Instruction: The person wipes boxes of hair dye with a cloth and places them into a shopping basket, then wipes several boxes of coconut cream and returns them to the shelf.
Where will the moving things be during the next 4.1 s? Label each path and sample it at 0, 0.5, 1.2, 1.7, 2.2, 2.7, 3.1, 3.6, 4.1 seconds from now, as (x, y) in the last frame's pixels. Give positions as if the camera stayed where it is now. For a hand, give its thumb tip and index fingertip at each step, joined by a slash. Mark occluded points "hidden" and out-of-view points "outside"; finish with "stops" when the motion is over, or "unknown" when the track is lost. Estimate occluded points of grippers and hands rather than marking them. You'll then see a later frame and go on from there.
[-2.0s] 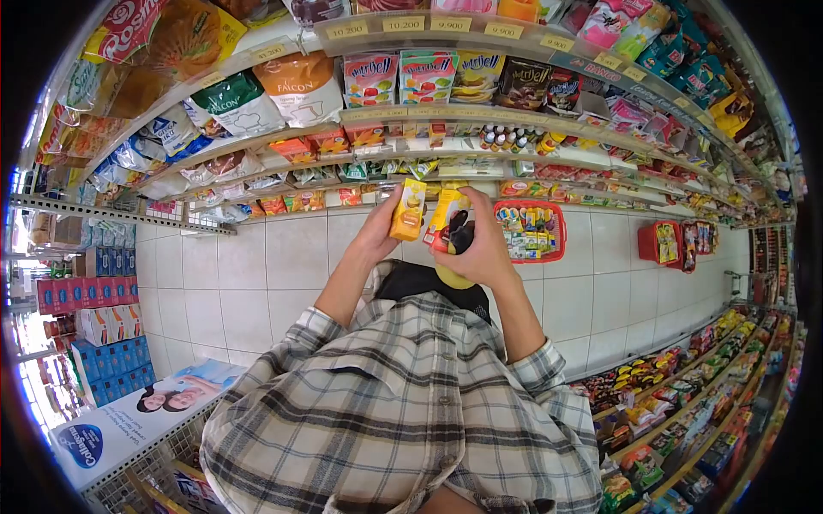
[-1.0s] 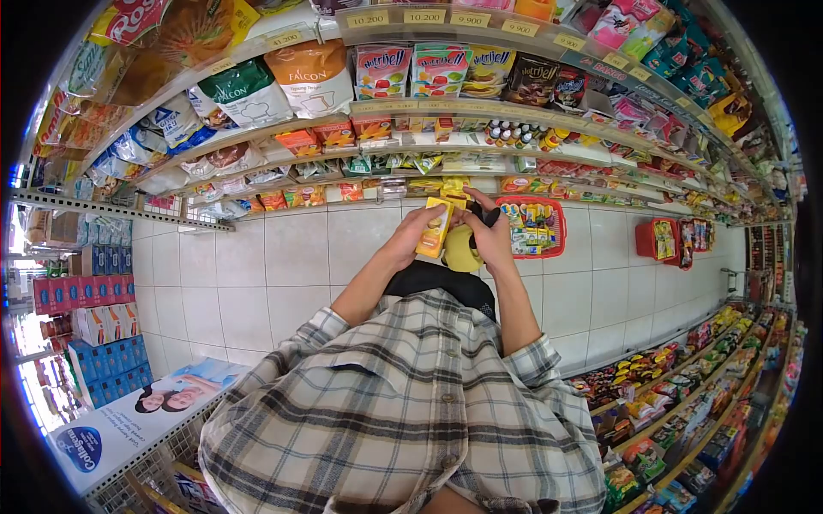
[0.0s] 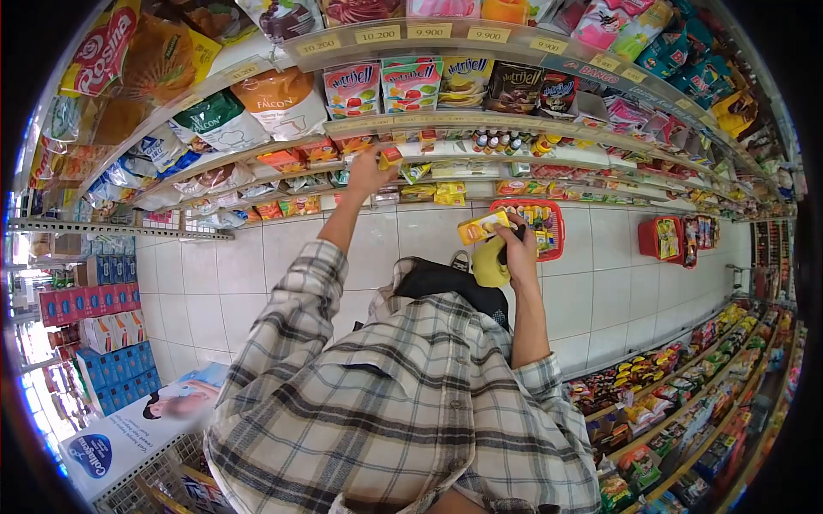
yellow cloth with black trim: (491, 262) (512, 260) (519, 247) (498, 228) (539, 264) (548, 276) (550, 285) (558, 307) (549, 326)
yellow and orange box: (484, 227) (511, 226) (511, 214) (439, 174) (394, 143) hidden hidden hidden hidden
left hand: (397, 171)/(387, 149) (381, 152)/(382, 135) (427, 175)/(422, 155) (439, 188)/(436, 163) (398, 148)/(388, 138) (394, 145)/(388, 141) (397, 154)/(369, 146) (396, 152)/(378, 150) (408, 150)/(375, 147)
right hand: (497, 225)/(503, 216) (525, 229)/(528, 223) (516, 218)/(523, 203) (487, 202)/(495, 184) (537, 240)/(539, 235) (547, 250)/(549, 247) (553, 259)/(554, 258) (565, 283)/(565, 283) (561, 302)/(560, 303)

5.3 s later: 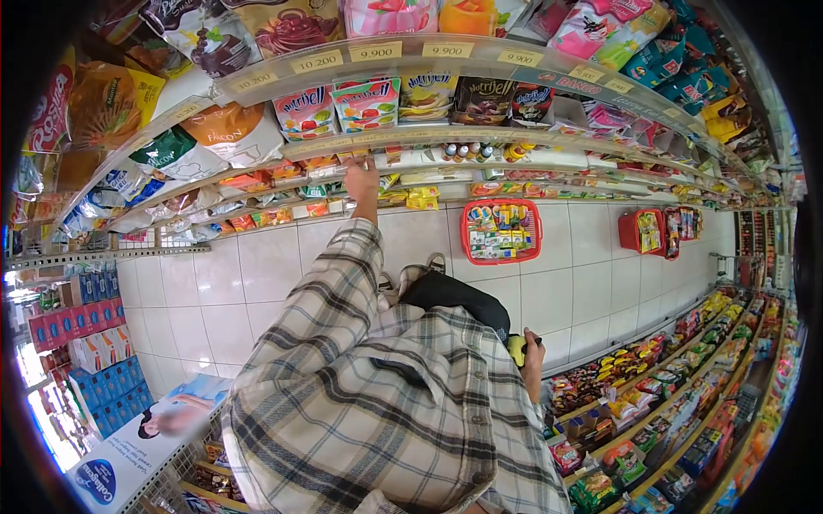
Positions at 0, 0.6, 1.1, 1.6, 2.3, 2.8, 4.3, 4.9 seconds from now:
yellow cloth with black trim: (517, 350) (514, 345) (511, 351) (506, 364) (528, 349) (501, 306) (548, 289) (536, 333)
yellow and blue box: hidden hidden hidden hidden hidden hidden (537, 257) (521, 281)
yellow and green box: hidden hidden hidden hidden hidden hidden (547, 260) (548, 285)
left hand: (372, 158)/(361, 162) (356, 161)/(350, 161) (364, 165)/(361, 162) (360, 166)/(359, 160) (429, 260)/(421, 256) (505, 249)/(497, 244) (546, 265)/(539, 258) (523, 262)/(517, 254)
right hand: (527, 330)/(523, 333) (524, 326)/(522, 328) (522, 334)/(519, 335) (518, 346)/(516, 348) (557, 344)/(542, 342) (509, 297)/(503, 299) (548, 273)/(543, 267) (556, 303)/(545, 290)

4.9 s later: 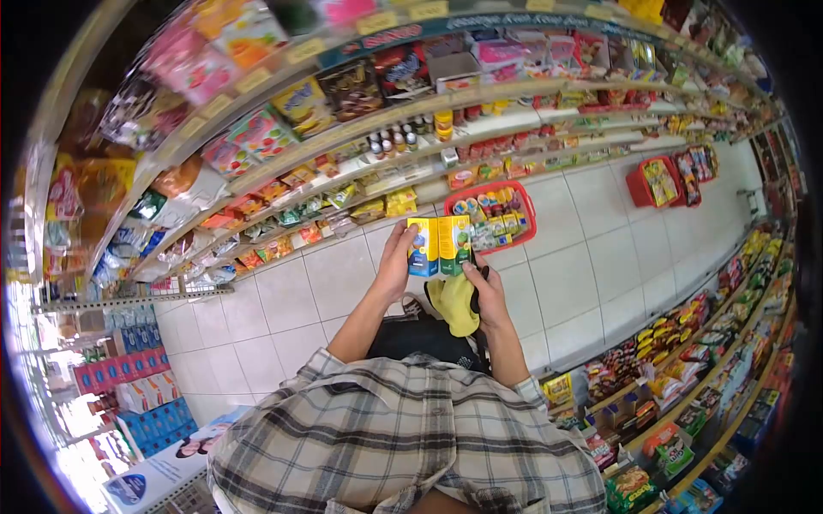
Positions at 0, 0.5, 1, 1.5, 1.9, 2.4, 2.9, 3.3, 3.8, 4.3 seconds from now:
yellow cloth with black trim: (454, 302) (394, 326) (398, 332) (315, 295) (326, 277) (338, 269) (314, 285) (301, 332) (357, 264) (355, 293)
yellow and blue box: (423, 247) (363, 275) (342, 291) (338, 300) (334, 307) (310, 321) (313, 344) (301, 292) (283, 310) (319, 297)
yellow and green box: (455, 244) (378, 263) (359, 278) (347, 289) (337, 298) (324, 309) (314, 319) (309, 310) (303, 301) (340, 293)
left hand: (411, 226)/(418, 221) (332, 253)/(371, 241) (307, 273)/(338, 247) (306, 276)/(339, 257) (304, 293)/(335, 275) (278, 307)/(315, 280) (329, 363)/(288, 305) (267, 286)/(306, 264) (261, 292)/(295, 275) (293, 284)/(320, 268)
right hand: (467, 262)/(458, 251) (386, 282)/(394, 261) (379, 290)/(386, 283) (313, 293)/(328, 265) (324, 281)/(334, 258) (336, 269)/(346, 251) (314, 284)/(324, 270) (310, 353)/(300, 344) (355, 259)/(361, 248) (342, 274)/(347, 266)

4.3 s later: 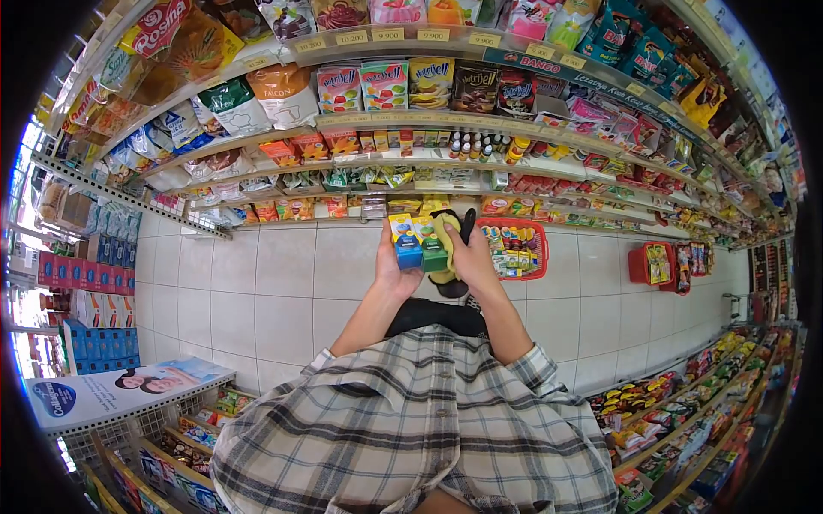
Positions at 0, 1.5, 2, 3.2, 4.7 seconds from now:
yellow cloth with black trim: (446, 247) (487, 261) (458, 265) (456, 285) (448, 216)
yellow and blue box: (405, 242) (415, 249) (421, 245) (415, 253) (422, 255)
yellow and green box: (428, 244) (439, 249) (443, 235) (448, 252) (445, 261)
left hand: (385, 220)/(416, 215) (393, 212)/(436, 217) (394, 211)/(440, 206) (412, 222)/(445, 219) (401, 222)/(435, 217)
right hand: (446, 224)/(444, 222) (495, 241)/(498, 234) (442, 260)/(453, 244) (462, 250)/(458, 246) (452, 198)/(457, 199)

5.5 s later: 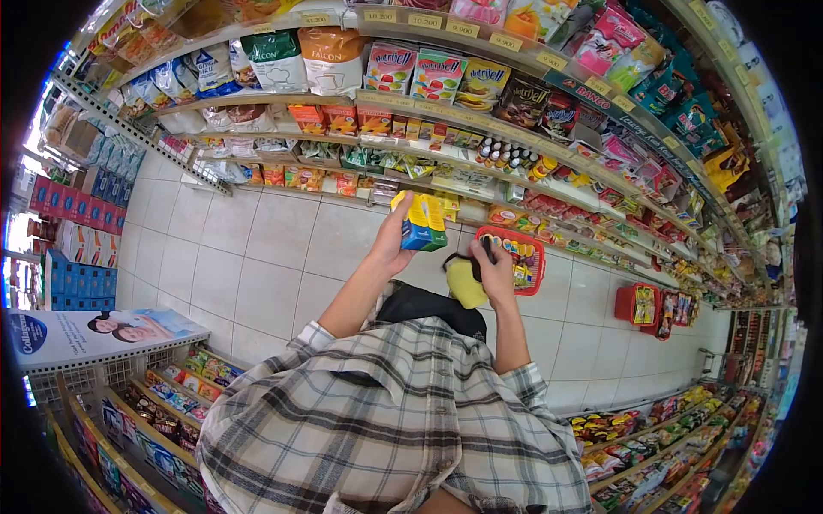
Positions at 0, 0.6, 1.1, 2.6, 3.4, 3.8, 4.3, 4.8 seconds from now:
yellow cloth with black trim: (465, 281) (460, 275) (498, 247) (496, 262) (496, 234) (500, 311) hidden hidden
yellow and blue box: (417, 224) (450, 223) (459, 175) (426, 134) hidden hidden hidden hidden
yellow and green box: (435, 225) (475, 224) (499, 206) (509, 242) (489, 178) (467, 141) (462, 144) hidden
left hand: (402, 193)/(430, 201) (456, 200)/(460, 201) (471, 187)/(460, 174) (426, 137)/(424, 121) (486, 188)/(495, 174) (463, 151)/(467, 136) (464, 146)/(459, 134) (465, 149)/(459, 128)
right hand: (475, 245)/(471, 249) (469, 234)/(460, 237) (507, 213)/(498, 208) (504, 249)/(496, 249) (504, 214)/(504, 211) (508, 292)/(504, 293) (489, 336)/(485, 340) (486, 338)/(477, 348)

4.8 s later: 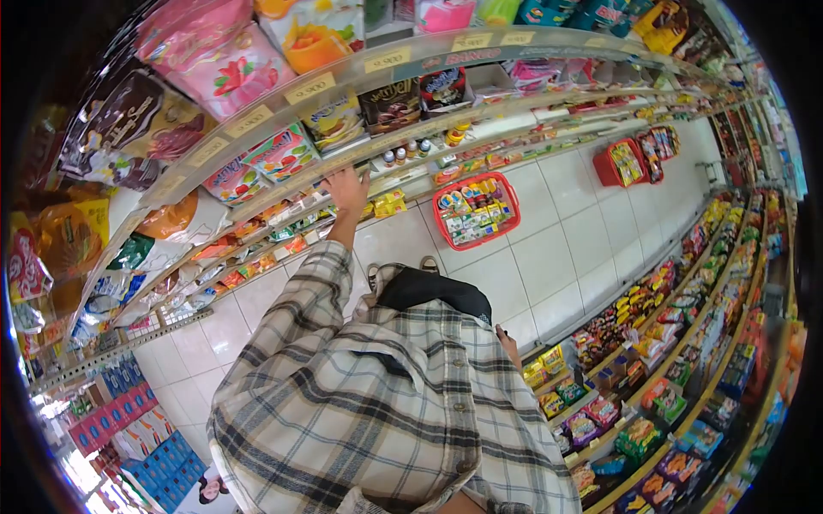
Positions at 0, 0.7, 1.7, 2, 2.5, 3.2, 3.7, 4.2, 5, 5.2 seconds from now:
yellow cloth with black trim: hidden (526, 381) hidden hidden (526, 346) (549, 312) (475, 311) (470, 350) (514, 334) (506, 406)
pair of yellow boxes, purple and dark brown: hidden hidden (492, 185) (504, 195) (545, 195) (477, 307) (461, 343) (448, 348) (469, 377) (480, 391)
left hand: (366, 173)/(346, 157) (440, 244)/(438, 235) (500, 190)/(491, 191) (509, 198)/(503, 196) (549, 196)/(532, 173) (444, 297)/(479, 276) (435, 332)/(457, 305) (429, 333)/(454, 308) (470, 393)/(437, 350) (493, 396)/(465, 373)
right hand: (495, 327)/(493, 336) (526, 362)/(524, 368) (509, 369)/(508, 380) (518, 353)/(516, 360) (532, 331)/(533, 340) (558, 306)/(558, 281) (476, 307)/(487, 284) (473, 345)/(487, 333) (515, 330)/(525, 309) (500, 414)/(512, 401)

